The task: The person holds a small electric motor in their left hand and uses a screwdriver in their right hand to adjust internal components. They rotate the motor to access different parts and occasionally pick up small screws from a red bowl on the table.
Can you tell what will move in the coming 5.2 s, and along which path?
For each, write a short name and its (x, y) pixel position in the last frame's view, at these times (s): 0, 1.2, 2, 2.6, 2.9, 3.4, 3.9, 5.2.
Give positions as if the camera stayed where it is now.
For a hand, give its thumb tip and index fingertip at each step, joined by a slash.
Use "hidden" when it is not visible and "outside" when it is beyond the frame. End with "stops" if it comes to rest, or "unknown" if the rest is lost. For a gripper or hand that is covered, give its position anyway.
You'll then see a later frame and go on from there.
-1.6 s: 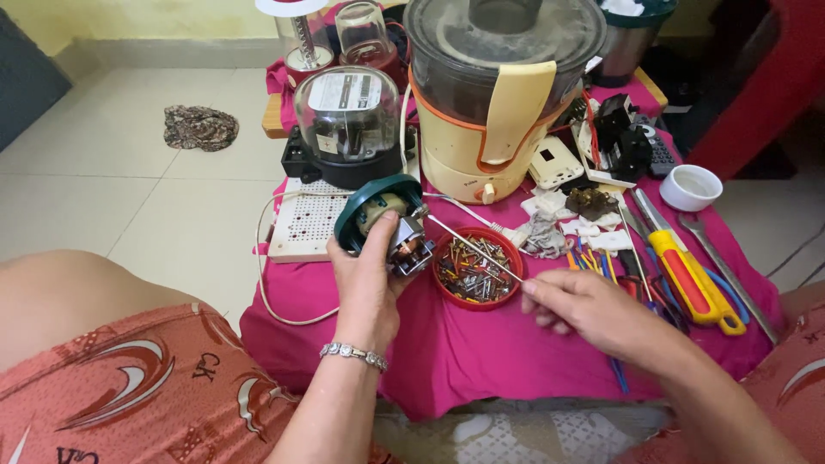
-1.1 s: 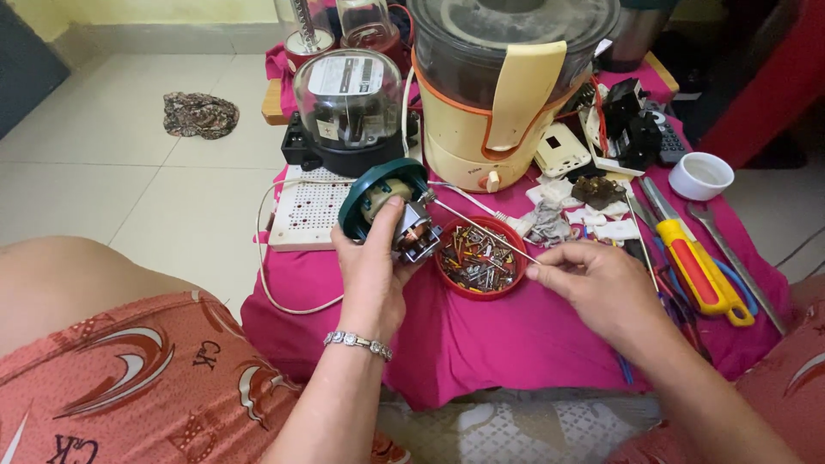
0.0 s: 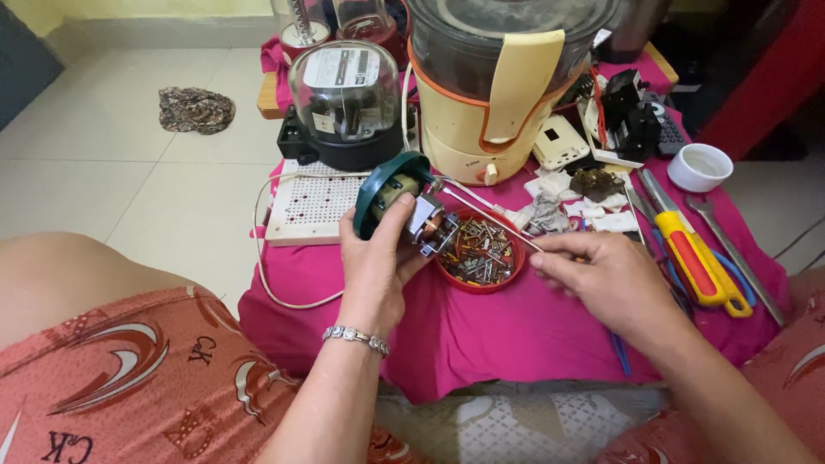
small electric motor with green round cover: (404, 205) (407, 210) (408, 212) (408, 212) (408, 212) (412, 212) (413, 213) (373, 208)
long screwdriver with orange-red handle: (527, 242) (527, 250) (521, 248) (519, 247) (531, 244) (499, 210) (494, 199) (485, 222)
left hand: (408, 196)/(371, 199) (415, 199)/(373, 200) (419, 200)/(372, 200) (422, 200)/(375, 198) (427, 203)/(369, 195) (420, 201)/(375, 198) (427, 202)/(376, 194) (381, 195)/(336, 208)
right hand: (539, 267)/(531, 251) (537, 270)/(534, 262) (533, 259)/(523, 262) (531, 260)/(517, 256) (542, 259)/(537, 249) (471, 218)/(465, 222) (461, 209)/(462, 214) (474, 230)/(461, 230)

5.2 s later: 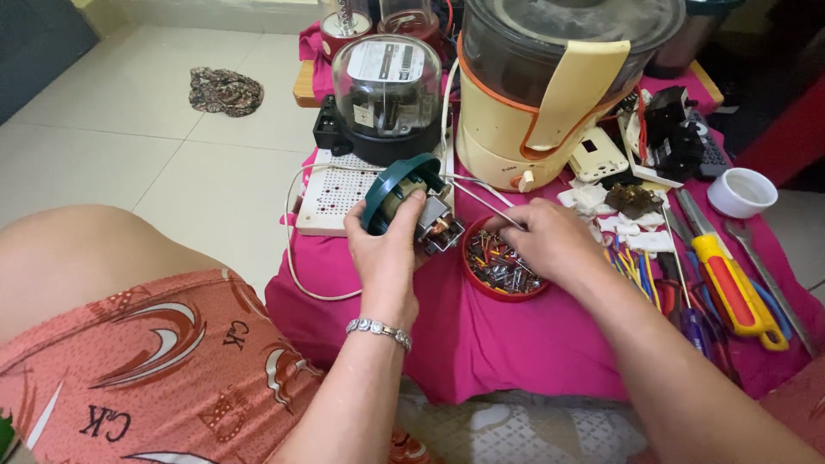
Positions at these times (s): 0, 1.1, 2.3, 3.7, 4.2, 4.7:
long screwdriver with orange-red handle: (520, 227) (528, 225) (506, 246) (502, 234) (540, 235) (580, 244)
right hand: (508, 235)/(493, 233) (513, 242)/(515, 236) (495, 267)/(493, 266) (490, 249)/(488, 241) (520, 259)/(517, 252) (581, 258)/(569, 246)

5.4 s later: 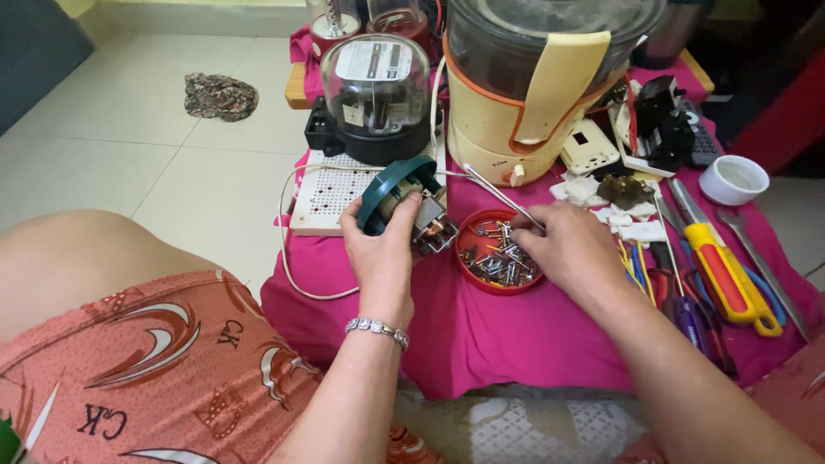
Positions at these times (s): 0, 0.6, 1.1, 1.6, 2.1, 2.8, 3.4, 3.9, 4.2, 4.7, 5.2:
long screwdriver with orange-red handle: (535, 223) (560, 226) (549, 224) (533, 227) (531, 229) (562, 222) (547, 231) (536, 235) (546, 229) (551, 227) (559, 220)
right hand: (522, 237)/(515, 229) (544, 242)/(538, 233) (534, 239)/(526, 230) (522, 240)/(513, 229) (527, 241)/(512, 235) (555, 237)/(539, 233) (544, 247)/(526, 244) (538, 253)/(518, 250) (539, 247)/(518, 239) (545, 241)/(526, 232) (553, 231)/(534, 223)

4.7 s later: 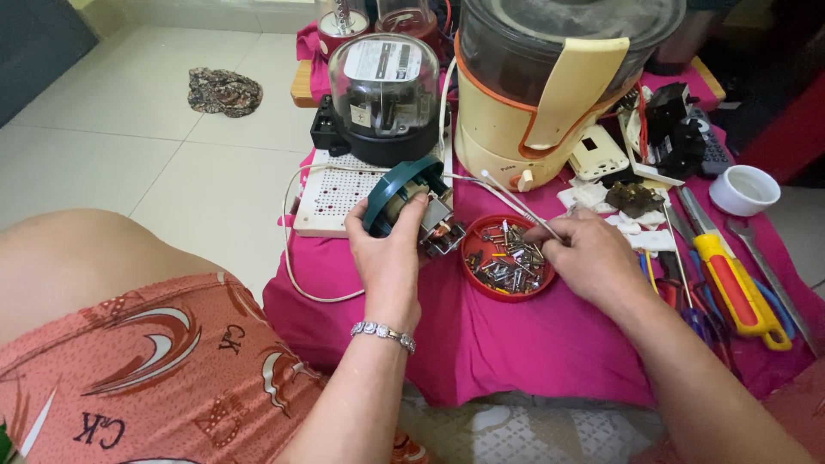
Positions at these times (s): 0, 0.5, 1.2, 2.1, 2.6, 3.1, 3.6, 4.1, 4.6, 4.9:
long screwdriver with orange-red handle: (557, 236) (565, 229) (563, 229) (544, 244) (547, 252) (563, 245) (574, 239) (562, 234) (555, 235) (553, 231)
right hand: (551, 250)/(531, 240) (559, 240)/(539, 231) (556, 240)/(538, 229) (534, 270)/(520, 264) (538, 274)/(524, 270) (551, 263)/(537, 255) (561, 255)/(547, 248) (554, 251)/(535, 244) (549, 249)/(532, 238) (548, 247)/(525, 234)

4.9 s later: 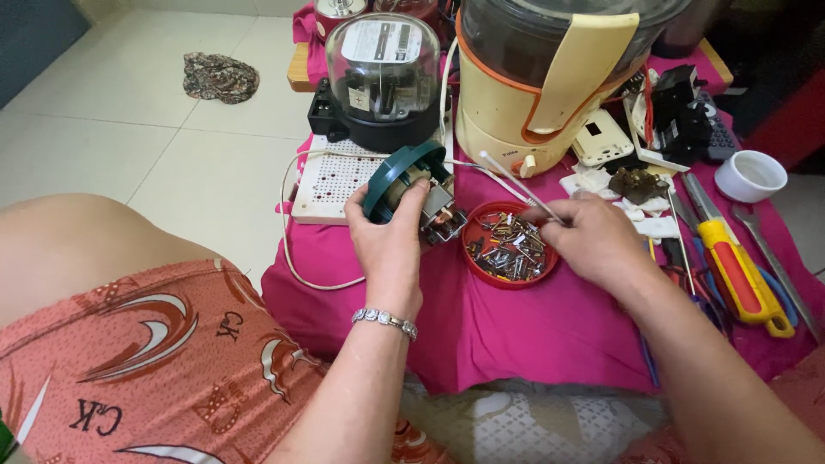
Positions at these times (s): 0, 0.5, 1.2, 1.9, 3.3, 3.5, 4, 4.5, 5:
long screwdriver with orange-red handle: (556, 217) (566, 217) (556, 223) (527, 236) (547, 229) (544, 232) (571, 225) (575, 220) (571, 226)
right hand: (550, 233)/(527, 220) (557, 234)/(539, 225) (548, 238)/(526, 221) (520, 254)/(499, 242) (539, 250)/(520, 245) (541, 251)/(518, 243) (563, 246)/(539, 240) (565, 240)/(544, 227) (565, 250)/(544, 239)

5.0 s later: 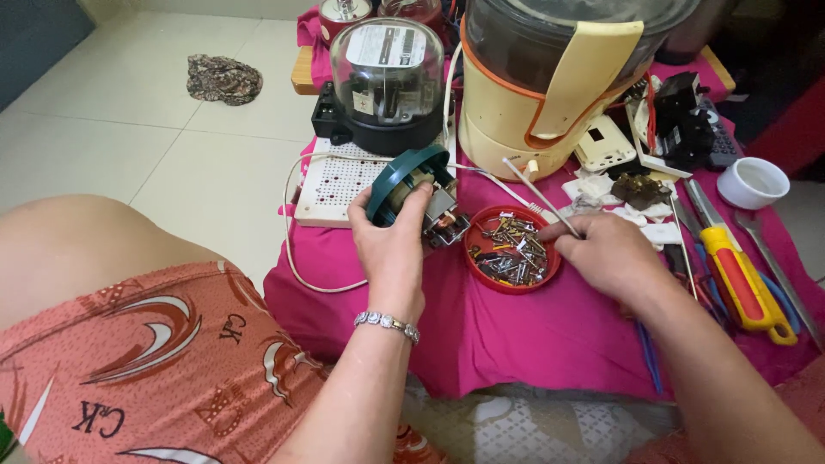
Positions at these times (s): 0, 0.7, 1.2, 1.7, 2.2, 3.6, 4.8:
small electric motor with green round cover: (418, 196) (416, 196) (398, 163) (408, 167) (407, 172) (511, 219) (509, 234)
long screwdriver with orange-red handle: (572, 231) (572, 228) (545, 216) (545, 221) (572, 235) (625, 248) (625, 248)
left hand: (431, 184)/(377, 187) (430, 183)/(376, 186) (363, 166)/(395, 180) (374, 174)/(407, 189) (377, 181)/(411, 175) (502, 219)/(481, 177) (512, 210)/(491, 198)
right hand: (566, 254)/(545, 243) (562, 248)/(546, 232) (541, 224)/(531, 214) (537, 231)/(526, 221) (580, 248)/(573, 231) (531, 212)/(491, 228) (491, 231)/(493, 242)

